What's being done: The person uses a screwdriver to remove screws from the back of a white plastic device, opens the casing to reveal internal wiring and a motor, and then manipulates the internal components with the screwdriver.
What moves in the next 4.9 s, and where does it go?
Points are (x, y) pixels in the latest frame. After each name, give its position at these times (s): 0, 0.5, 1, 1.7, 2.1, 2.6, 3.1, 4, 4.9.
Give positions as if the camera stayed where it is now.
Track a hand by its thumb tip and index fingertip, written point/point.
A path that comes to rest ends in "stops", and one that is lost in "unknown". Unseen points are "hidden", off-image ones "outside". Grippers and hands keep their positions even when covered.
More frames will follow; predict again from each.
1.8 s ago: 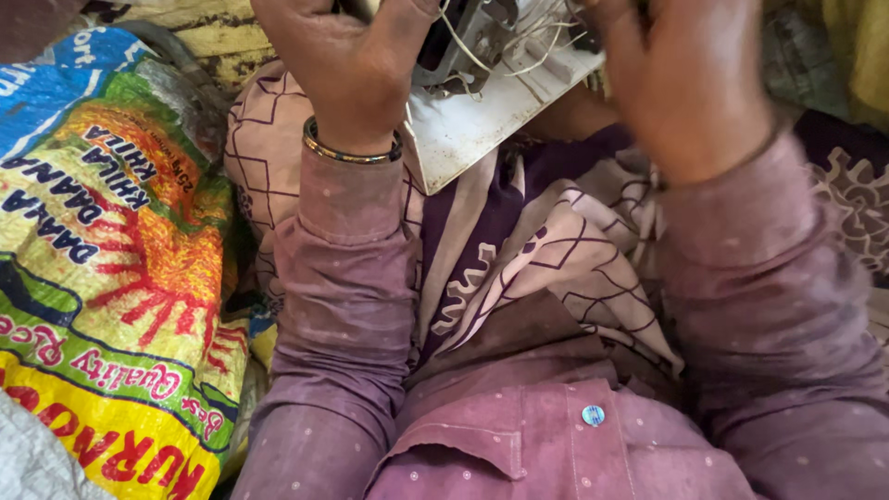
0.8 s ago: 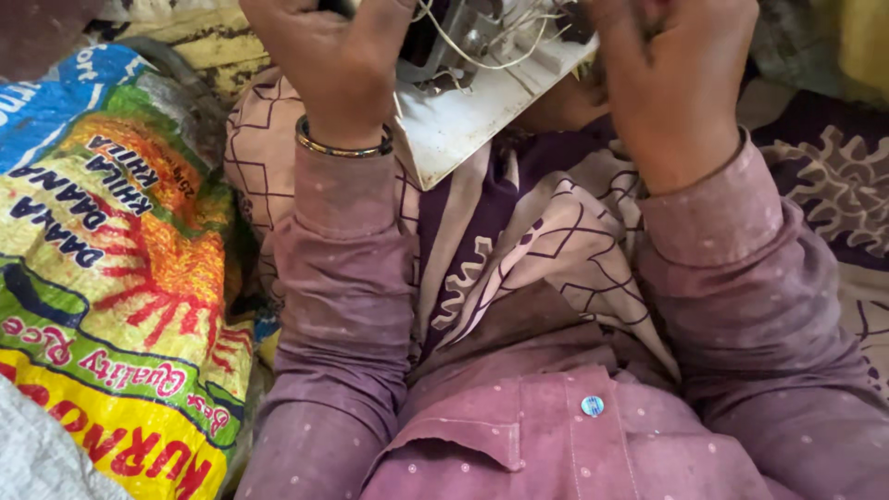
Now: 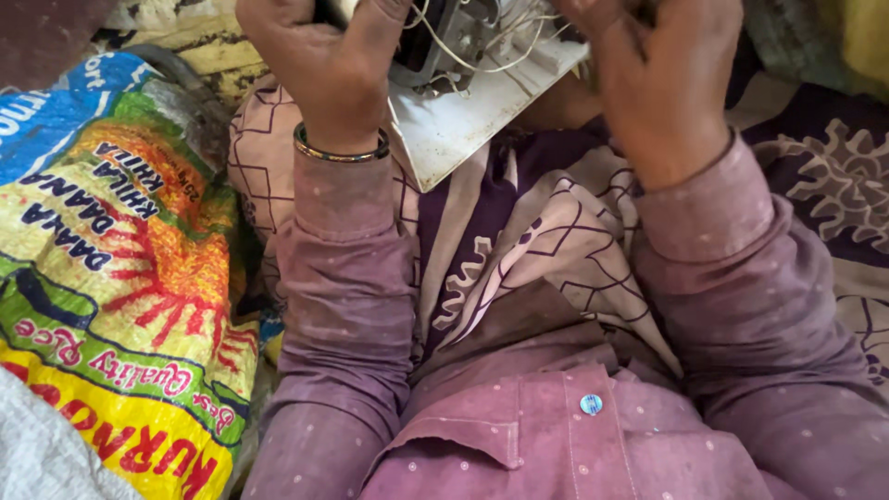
red-handled screwdriver: hidden (644, 13) hidden hidden hidden (630, 7) (600, 12) (530, 9) (533, 16)
right hand: outside outside/(632, 31) (576, 11)/(603, 15) (566, 39)/(564, 27) outside (600, 1)/outside (568, 13)/outside (545, 61)/outside (548, 68)/(566, 9)

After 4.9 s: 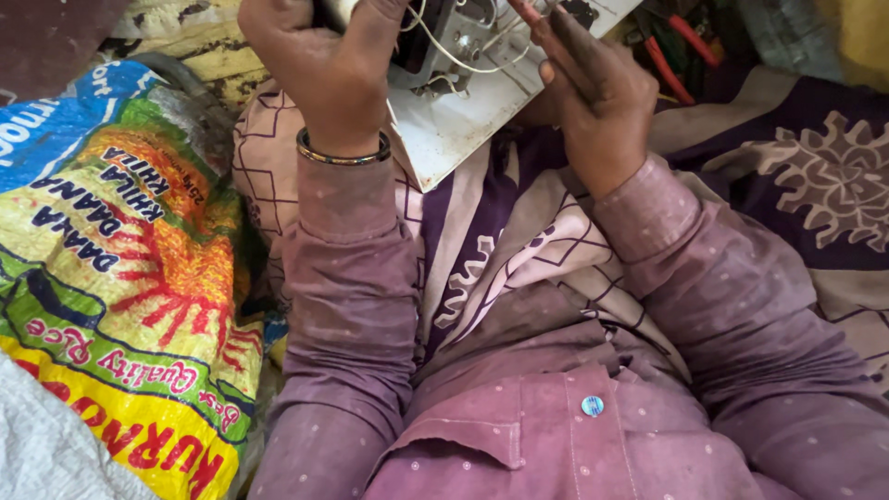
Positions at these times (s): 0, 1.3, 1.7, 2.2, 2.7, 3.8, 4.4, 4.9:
white plastic appliance casing with motor: (461, 69) (456, 67) (459, 66) (459, 65) hidden (407, 53) stops
red-handled screwdriver: (531, 17) (552, 17) (622, 17) (568, 4) (572, 5) (562, 33) hidden hidden
right hand: (547, 69)/(564, 9) (544, 28)/(557, 6) (590, 8)/outside (569, 26)/outside (585, 54)/(550, 36) (567, 83)/(543, 53) (579, 87)/(554, 46) (593, 69)/(581, 23)

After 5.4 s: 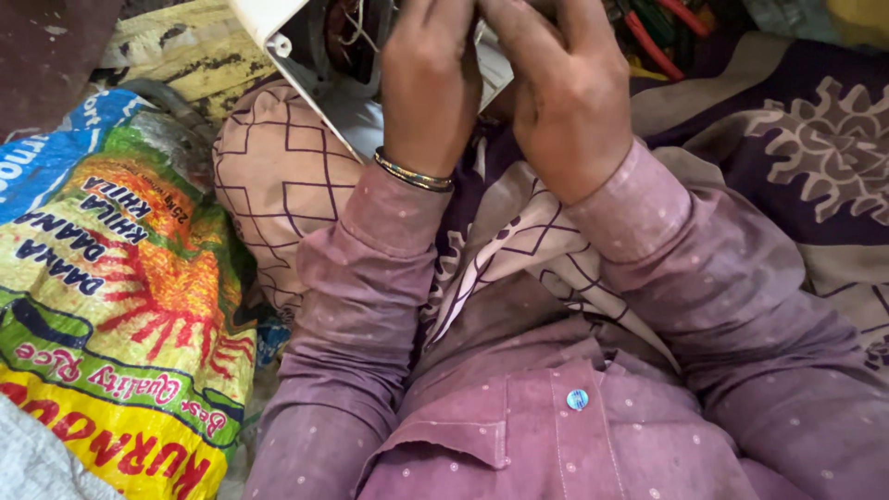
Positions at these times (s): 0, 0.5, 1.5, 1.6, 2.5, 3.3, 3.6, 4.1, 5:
white plastic appliance casing with motor: (354, 53) (354, 53) (354, 53) (354, 53) (354, 53) (385, 84) stops
red-handled screwdriver: hidden hidden (510, 20) (491, 8) (519, 30) (461, 188) (441, 159) (428, 153) (428, 142)
right hand: (512, 49)/(496, 0) (510, 51)/(506, 4) (505, 61)/(519, 4) (514, 51)/(507, 9) (526, 55)/(518, 6) (497, 224)/(495, 176) (471, 199)/(458, 153) (455, 193)/(437, 153) (454, 181)/(437, 138)

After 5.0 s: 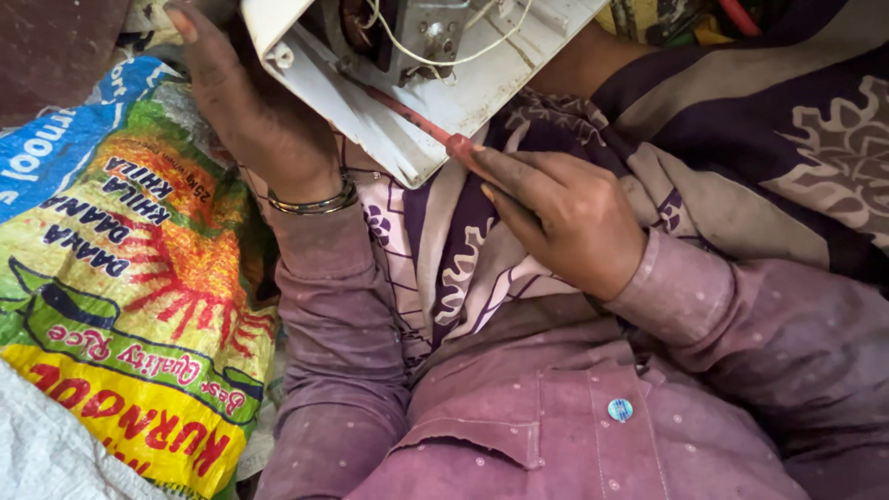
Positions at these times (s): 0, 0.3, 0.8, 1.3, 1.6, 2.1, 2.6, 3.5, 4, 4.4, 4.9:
white plastic appliance casing with motor: (420, 58) (418, 59) (417, 58) (421, 59) (423, 58) (421, 60) (422, 60) (408, 62) (421, 61) (441, 58) (452, 49)
red-handled screwdriver: (458, 146) (469, 144) (467, 140) (468, 137) (470, 134) (470, 144) (470, 145) (422, 137) (398, 138) (403, 169) (438, 181)
left hand: (256, 49)/(181, 17) (264, 43)/(193, 13) (269, 39)/(189, 8) (283, 36)/(190, 7) (285, 35)/(191, 5) (284, 36)/(193, 3) (283, 35)/outside (288, 46)/(208, 11) (297, 112)/(235, 82) (432, 201)/(416, 168) (434, 184)/(437, 161)
right hand: (487, 189)/(468, 143) (492, 189)/(481, 146) (492, 185)/(480, 142) (498, 178)/(496, 127) (503, 169)/(503, 123) (491, 170)/(490, 141) (483, 164)/(483, 133) (452, 188)/(446, 136) (431, 212)/(437, 171) (422, 239)/(407, 223) (454, 231)/(468, 183)

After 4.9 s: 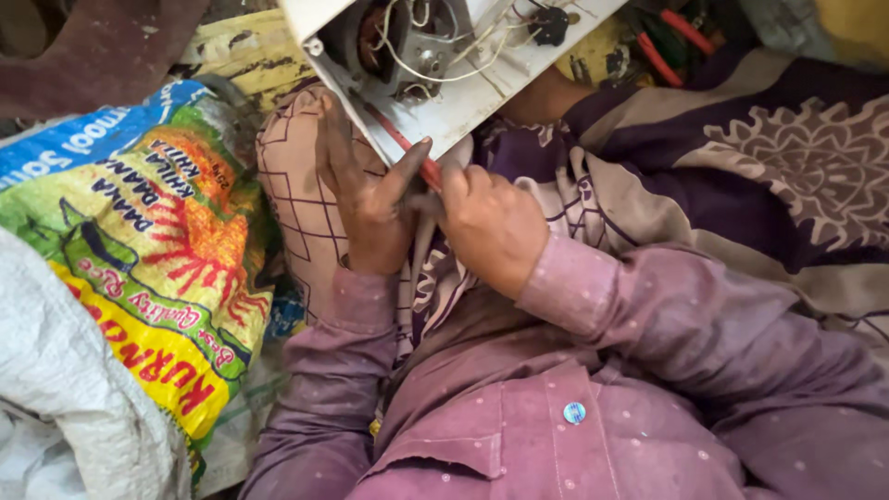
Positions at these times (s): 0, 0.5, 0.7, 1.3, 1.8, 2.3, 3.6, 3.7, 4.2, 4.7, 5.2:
red-handled screwdriver: (422, 162) (411, 149) (422, 157) (421, 155) (419, 157) (402, 150) (407, 156) (412, 156) (417, 155) (423, 153) (425, 147)
left hand: (419, 168)/(422, 143) (418, 154)/(413, 139) (417, 161)/(417, 142) (416, 161)/(410, 140) (415, 155)/(410, 142) (426, 154)/(425, 136) (421, 143)/(405, 140) (418, 146)/(405, 135) (423, 151)/(406, 143) (426, 151)/(407, 139) (424, 154)/(415, 137)
right hand: (435, 208)/(448, 164) (436, 215)/(426, 156) (438, 211)/(443, 155) (432, 214)/(438, 152) (434, 218)/(437, 157) (435, 231)/(421, 168) (436, 233)/(420, 189) (441, 227)/(421, 180) (451, 220)/(426, 176) (450, 214)/(427, 165) (455, 212)/(437, 177)

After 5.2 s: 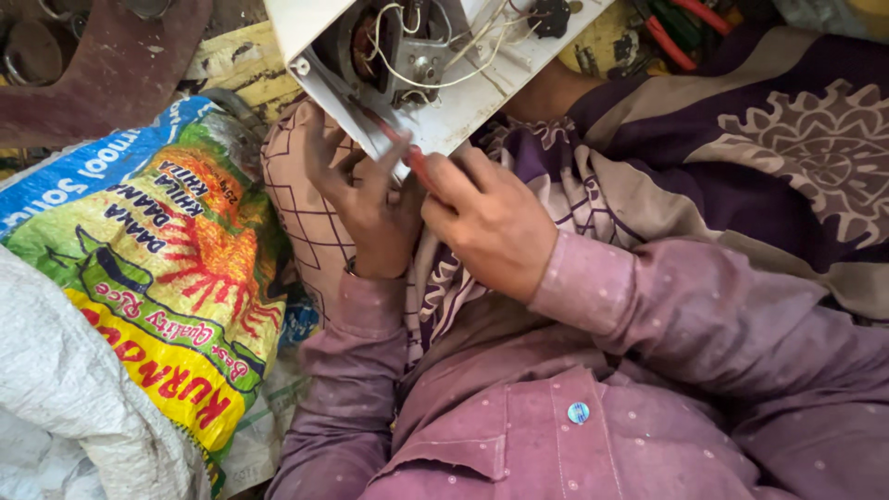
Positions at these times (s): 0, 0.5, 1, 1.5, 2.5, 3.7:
red-handled screwdriver: (413, 154) (397, 145) (400, 148) (400, 152) (403, 163) (410, 162)
right hand: (447, 219)/(424, 186) (444, 228)/(425, 195) (442, 236)/(423, 205) (442, 237)/(421, 198) (436, 250)/(411, 195) (446, 239)/(421, 198)

